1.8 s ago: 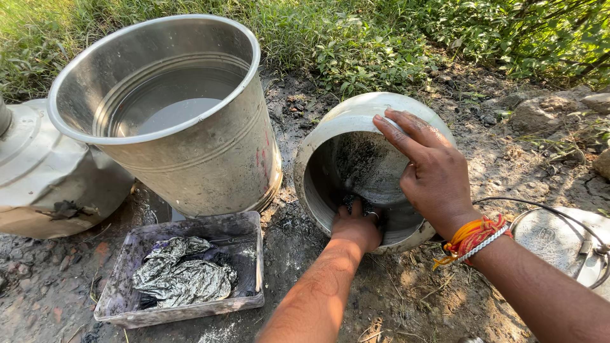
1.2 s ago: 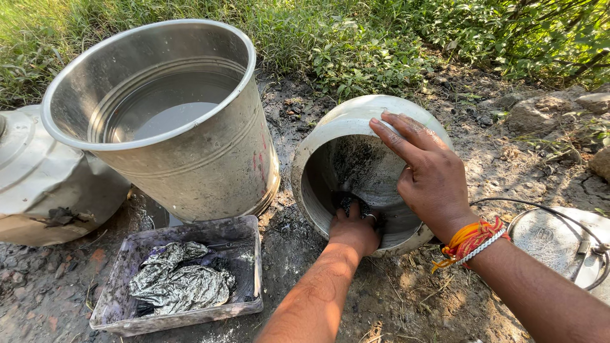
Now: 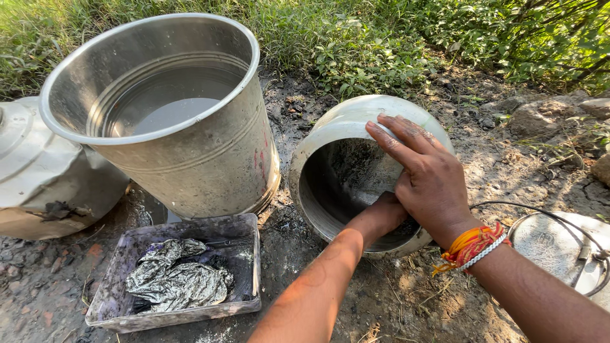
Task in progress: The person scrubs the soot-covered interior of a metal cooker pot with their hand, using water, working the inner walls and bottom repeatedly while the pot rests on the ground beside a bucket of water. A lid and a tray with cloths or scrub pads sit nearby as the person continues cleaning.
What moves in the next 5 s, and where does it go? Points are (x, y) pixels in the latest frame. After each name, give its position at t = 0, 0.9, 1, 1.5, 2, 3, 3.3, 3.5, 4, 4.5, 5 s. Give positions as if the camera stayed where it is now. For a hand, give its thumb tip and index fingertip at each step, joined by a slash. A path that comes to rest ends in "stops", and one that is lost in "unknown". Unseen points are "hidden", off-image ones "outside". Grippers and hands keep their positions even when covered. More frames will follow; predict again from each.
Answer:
metal pressure cooker pot with black handle: (370, 176) (373, 175) (375, 174) (375, 174) (376, 175) (388, 206) (380, 201) (379, 200) (378, 205) (376, 191) (372, 187)
dark steel wool scrubber: hidden (392, 162) (370, 190) (383, 217) (396, 222) (416, 226) (423, 227) (408, 167) (367, 222) (343, 178) (363, 216)
left hand: (412, 212)/(415, 209) (396, 172)/(401, 149) (357, 177)/(348, 164) (387, 223)/(380, 206) (405, 231)/(391, 208) (338, 218)/(340, 198) (418, 233)/(423, 215) (414, 192)/(415, 169) (344, 223)/(340, 200) (323, 201)/(325, 170) (350, 224)/(347, 217)
right hand: (409, 169)/(366, 123) (421, 166)/(380, 116) (422, 166)/(382, 116) (421, 164)/(383, 113) (428, 170)/(387, 115) (446, 191)/(401, 135) (433, 183)/(384, 133) (434, 180)/(387, 129) (429, 187)/(379, 134) (435, 177)/(395, 122) (424, 177)/(381, 124)

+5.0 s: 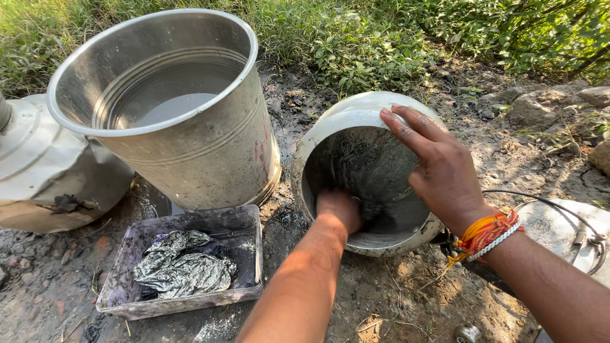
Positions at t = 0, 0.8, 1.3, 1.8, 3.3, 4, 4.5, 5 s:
dark steel wool scrubber: (367, 209) (328, 182) (346, 195) hidden (345, 193) hidden hidden (343, 196)
left hand: (355, 216)/(352, 210) (355, 217)/(352, 200) (370, 223)/(374, 212) (422, 224)/(420, 212) (373, 214)/(369, 199) (364, 216)/(367, 200) (417, 220)/(412, 206) (368, 233)/(374, 223)
right hand: (425, 164)/(381, 112) (427, 162)/(384, 108) (429, 158)/(385, 106) (426, 159)/(381, 106) (422, 157)/(381, 105) (423, 158)/(382, 104) (424, 151)/(380, 102) (422, 151)/(382, 101)

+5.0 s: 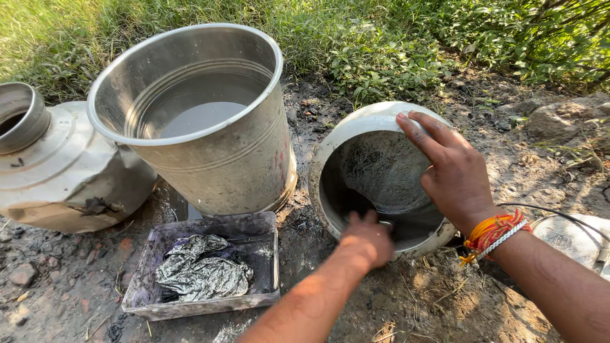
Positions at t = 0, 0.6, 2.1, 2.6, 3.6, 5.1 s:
dark steel wool scrubber: (355, 205) (334, 170) (329, 175) (329, 173) (328, 168) hidden
left hand: (379, 242)/(386, 233) (344, 222)/(348, 204) (360, 215)/(355, 196) (390, 215)/(383, 208) (368, 195)/(359, 189) (389, 240)/(392, 233)
right hand: (436, 164)/(397, 115) (434, 164)/(393, 115) (429, 170)/(390, 118) (427, 169)/(388, 117) (426, 168)/(385, 116) (424, 176)/(389, 121)

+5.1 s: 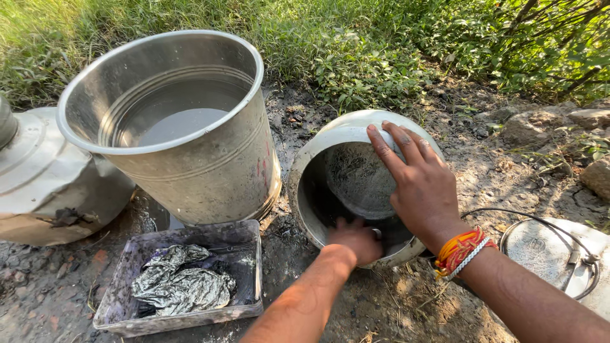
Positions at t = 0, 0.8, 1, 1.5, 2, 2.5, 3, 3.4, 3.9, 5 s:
metal pressure cooker pot with black handle: (366, 189) (364, 184) (361, 187) (362, 184) (358, 181) (355, 180) (354, 182) stops
dark steel wool scrubber: hidden (388, 232) (400, 227) (373, 218) (350, 211) (332, 205) (321, 189) (315, 179) (305, 164) (379, 211)
left hand: (374, 246)/(377, 238) (366, 260)/(392, 241) (382, 260)/(402, 236) (420, 236)/(417, 213) (434, 208)/(414, 183) (325, 204)/(341, 195) (338, 226)/(340, 209) (402, 213)/(401, 209) (320, 216)/(319, 198) (381, 222)/(375, 220)
right hand: (407, 183)/(372, 128) (408, 174)/(407, 115) (414, 175)/(414, 115) (404, 172)/(401, 118) (411, 167)/(403, 121) (415, 169)/(397, 124) (412, 166)/(386, 123) (405, 165)/(378, 122) (407, 166)/(383, 121) (406, 169)/(378, 126)

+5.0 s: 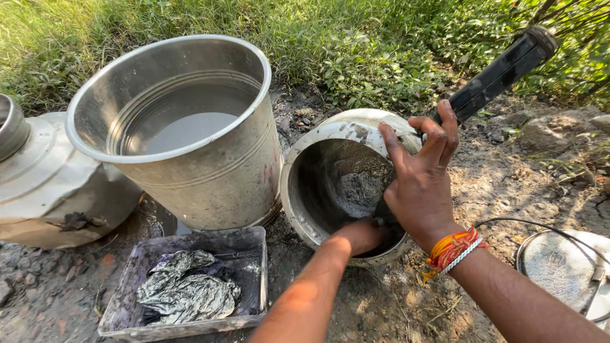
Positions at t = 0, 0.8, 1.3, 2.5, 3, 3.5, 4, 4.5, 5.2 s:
dark steel wool scrubber: (384, 215) hidden hidden hidden (306, 190) (311, 196) (316, 201) (393, 230) (387, 226)
left hand: (386, 227)/(380, 225) (344, 234)/(344, 226) (415, 211)/(421, 209) (395, 234)/(398, 228) (336, 239)/(333, 224) (336, 233)/(337, 219) (347, 243)/(350, 228) (396, 236)/(408, 229) (395, 234)/(395, 225)

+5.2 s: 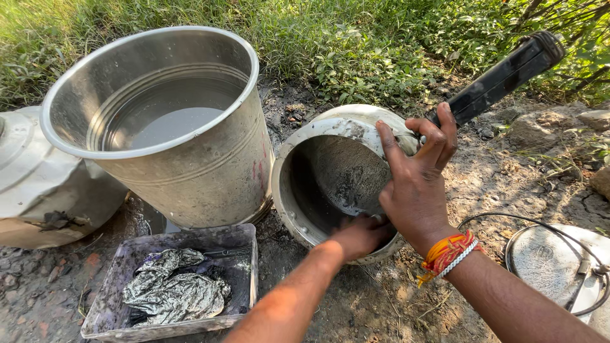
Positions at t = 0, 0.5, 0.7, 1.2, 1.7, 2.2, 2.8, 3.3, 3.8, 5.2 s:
metal pressure cooker pot with black handle: (347, 184) (340, 184) (342, 182) (345, 185) (340, 180) (343, 183) (359, 185) (352, 185) (352, 190) (347, 189)
left hand: (387, 230)/(387, 221) (385, 230)/(386, 219) (390, 235)/(390, 223) (393, 226)/(397, 215) (354, 256)/(377, 228) (403, 224)/(395, 190) (330, 225)/(330, 213) (331, 229)/(334, 208) (378, 247)/(386, 230) (404, 226)/(406, 212)
right hand: (407, 177)/(381, 128) (401, 175)/(372, 129) (400, 173)/(373, 126) (400, 175)/(375, 128) (396, 176)/(390, 120) (391, 172)/(390, 120) (422, 179)/(422, 129) (415, 181)/(407, 126) (414, 189)/(401, 131) (408, 185)/(394, 133)

